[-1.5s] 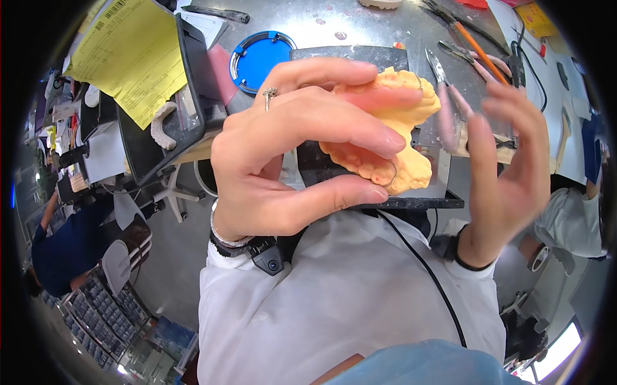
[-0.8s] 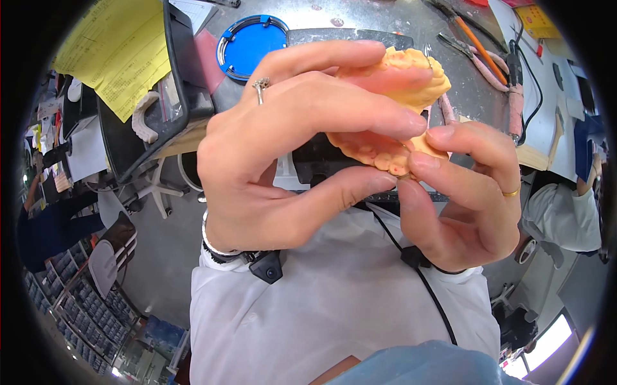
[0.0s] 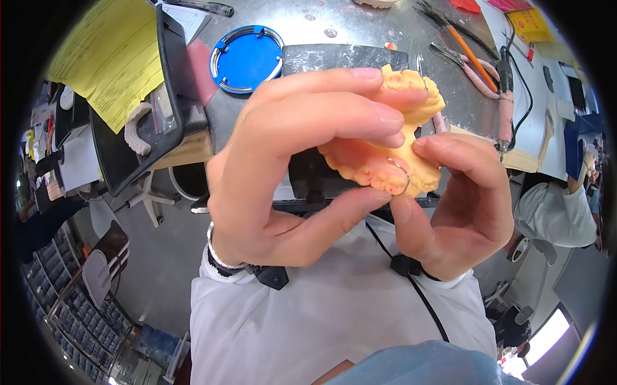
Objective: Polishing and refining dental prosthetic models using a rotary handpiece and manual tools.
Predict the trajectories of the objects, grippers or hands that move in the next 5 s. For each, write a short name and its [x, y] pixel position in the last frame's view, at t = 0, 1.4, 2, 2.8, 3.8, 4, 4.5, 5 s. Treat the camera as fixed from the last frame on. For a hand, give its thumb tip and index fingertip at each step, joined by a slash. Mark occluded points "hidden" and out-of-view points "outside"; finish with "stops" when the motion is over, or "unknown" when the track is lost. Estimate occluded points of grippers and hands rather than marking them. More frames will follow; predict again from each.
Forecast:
yellow dental cast with pink denture: [390, 135] [384, 130] [374, 117] stops
small bent wire clasp: [404, 173] [402, 173] [387, 212] [401, 272] [402, 295] [402, 275] [403, 284] [408, 284]
pink-handled short-jaw pliers: [470, 69] [470, 69] [470, 69] [469, 66] [427, 267] [411, 266] [417, 271] [421, 271]
left hand: [364, 178]/[377, 102] [380, 193]/[340, 61] [366, 196]/[363, 188] [382, 275]/[379, 286] [369, 293]/[372, 314] [369, 299]/[374, 318] [385, 314]/[385, 323] [392, 320]/[385, 325]
right hand: [393, 202]/[424, 154] [409, 206]/[400, 143] [407, 229]/[415, 219] [463, 69]/[469, 60] [419, 283]/[414, 267] [399, 274]/[411, 266] [401, 281]/[416, 269] [400, 281]/[420, 270]

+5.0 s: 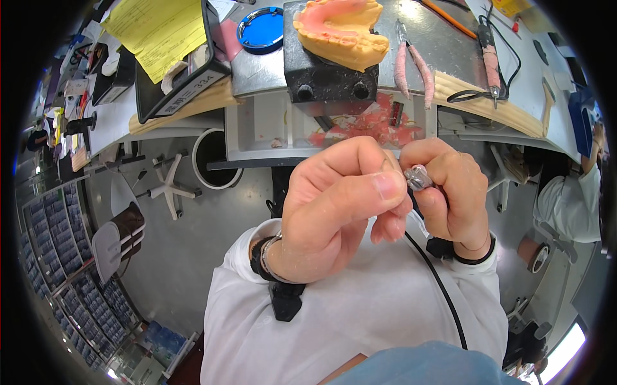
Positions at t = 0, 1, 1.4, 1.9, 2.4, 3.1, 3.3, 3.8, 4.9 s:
small bent wire clasp: [399, 169] [372, 123] [382, 114] [394, 102] [371, 56] [376, 61] [377, 60] [373, 58] [372, 58]
pink-handled short-jaw pliers: [419, 179] [449, 57] [427, 31] stops
left hand: [377, 175]/[374, 198] [348, 127]/[370, 155] [351, 125]/[381, 120] [350, 131]/[362, 91] [356, 79]/[348, 36] [349, 71]/[346, 37] [354, 72]/[347, 35] [352, 77]/[343, 38] [349, 73]/[340, 39]
right hand: [398, 193]/[419, 179] [442, 69]/[456, 76] [427, 67]/[421, 42] [395, 121]/[397, 84] [382, 86]/[379, 53] [390, 94]/[388, 47] [396, 92]/[392, 48] [387, 86]/[386, 52] [379, 87]/[381, 47]

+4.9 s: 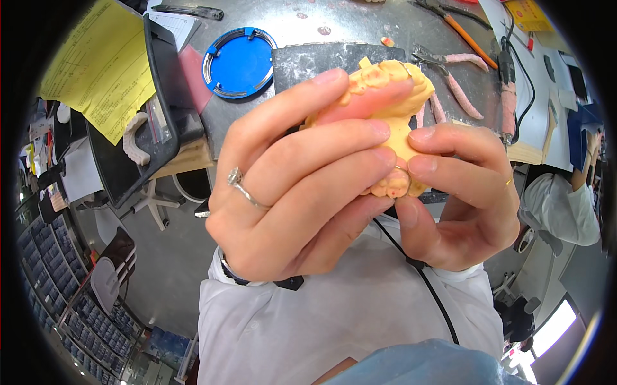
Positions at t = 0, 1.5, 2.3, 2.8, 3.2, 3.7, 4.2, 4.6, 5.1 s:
yellow dental cast with pink denture: [380, 120] [380, 119] [372, 133] [370, 130] [391, 175] [424, 211] [402, 269] [383, 267] [401, 267]
small bent wire clasp: [405, 172] [398, 169] [400, 176] [396, 171] [427, 215] [424, 256] [373, 285] [342, 274] [389, 289]
left hand: [372, 186]/[369, 148] [366, 190]/[369, 145] [382, 223]/[320, 50] [381, 208]/[315, 57] [395, 264]/[293, 81] [333, 318]/[343, 78] [283, 302]/[371, 128] [290, 220]/[415, 206] [323, 294]/[381, 177]
right hand: [403, 201]/[421, 161] [400, 201]/[415, 152] [389, 201]/[422, 132] [383, 219]/[415, 133] [398, 273]/[429, 160] [364, 283]/[452, 242] [351, 285]/[412, 316] [413, 351]/[450, 322] [451, 284]/[475, 261]

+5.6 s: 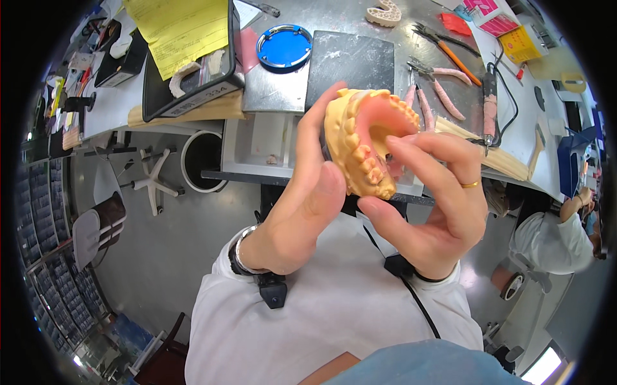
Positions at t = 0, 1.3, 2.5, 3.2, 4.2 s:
yellow dental cast with pink denture: [369, 141] [364, 66] stops
small bent wire clasp: [388, 177] [403, 199] [351, 177] [393, 186] [391, 174]
pink-handled long-nose pliers: [417, 98] [417, 98] [457, 118] [413, 191] [413, 196]
left hand: [328, 162]/[344, 91] [358, 178]/[364, 158] [339, 136]/[340, 177] [381, 146]/[381, 188] [378, 195]/[379, 183]
right hand: [377, 198]/[399, 149] [394, 195]/[424, 173] [456, 124]/[447, 126] [407, 205]/[412, 204] [397, 205]/[405, 204]

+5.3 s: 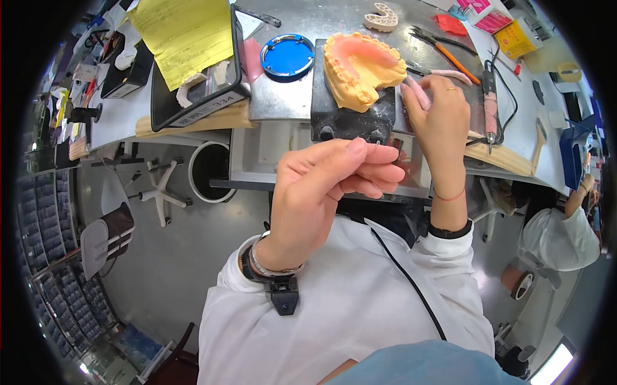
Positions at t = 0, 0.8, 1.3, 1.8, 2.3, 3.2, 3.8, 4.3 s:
yellow dental cast with pink denture: [362, 69] [362, 69] [376, 83] [376, 82] [376, 86] stops
small bent wire clasp: hidden [415, 137] [388, 119] [398, 113] [398, 118] [399, 120] [399, 115] [400, 115]
left hand: [346, 142]/[386, 152] [333, 113]/[343, 60] [379, 131]/[360, 78] [374, 128]/[383, 94] [375, 130]/[378, 98] [370, 128]/[374, 95] [370, 125]/[372, 90] [372, 124]/[378, 91]
right hand: [413, 87]/[424, 88] [423, 137]/[431, 120] [407, 128]/[405, 107] [420, 132]/[409, 108] [411, 135]/[408, 112] [411, 139]/[411, 111] [406, 137]/[412, 113] [406, 139]/[414, 108]

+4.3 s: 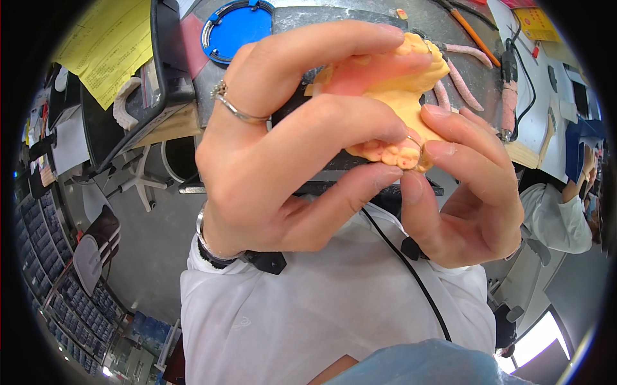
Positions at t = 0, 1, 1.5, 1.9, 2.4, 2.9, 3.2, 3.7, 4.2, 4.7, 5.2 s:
yellow dental cast with pink denture: [384, 99] [383, 100] [383, 103] [380, 100] [378, 105] [409, 127] [432, 154] [410, 234] [346, 272] [362, 263] [361, 269]
small bent wire clasp: [416, 144] [417, 141] [412, 152] [411, 151] [405, 152] [448, 181] [445, 228] [388, 268] [337, 297] [351, 288] [350, 290]
left hand: [370, 156]/[387, 109] [340, 157]/[370, 115] [350, 160]/[364, 117] [361, 178]/[372, 117] [373, 167]/[356, 24] [399, 241]/[331, 17] [367, 296]/[319, 14] [274, 263]/[361, 56] [244, 334]/[345, 119] [276, 310]/[374, 166] [295, 323]/[377, 184]
right hand: [416, 169]/[440, 138] [410, 170]/[437, 138] [406, 179]/[435, 135] [404, 185]/[433, 127] [390, 180]/[437, 116] [407, 243]/[468, 140] [377, 270]/[496, 220] [330, 258]/[432, 305] [371, 312]/[444, 320] [350, 287]/[457, 210] [349, 282]/[445, 220]

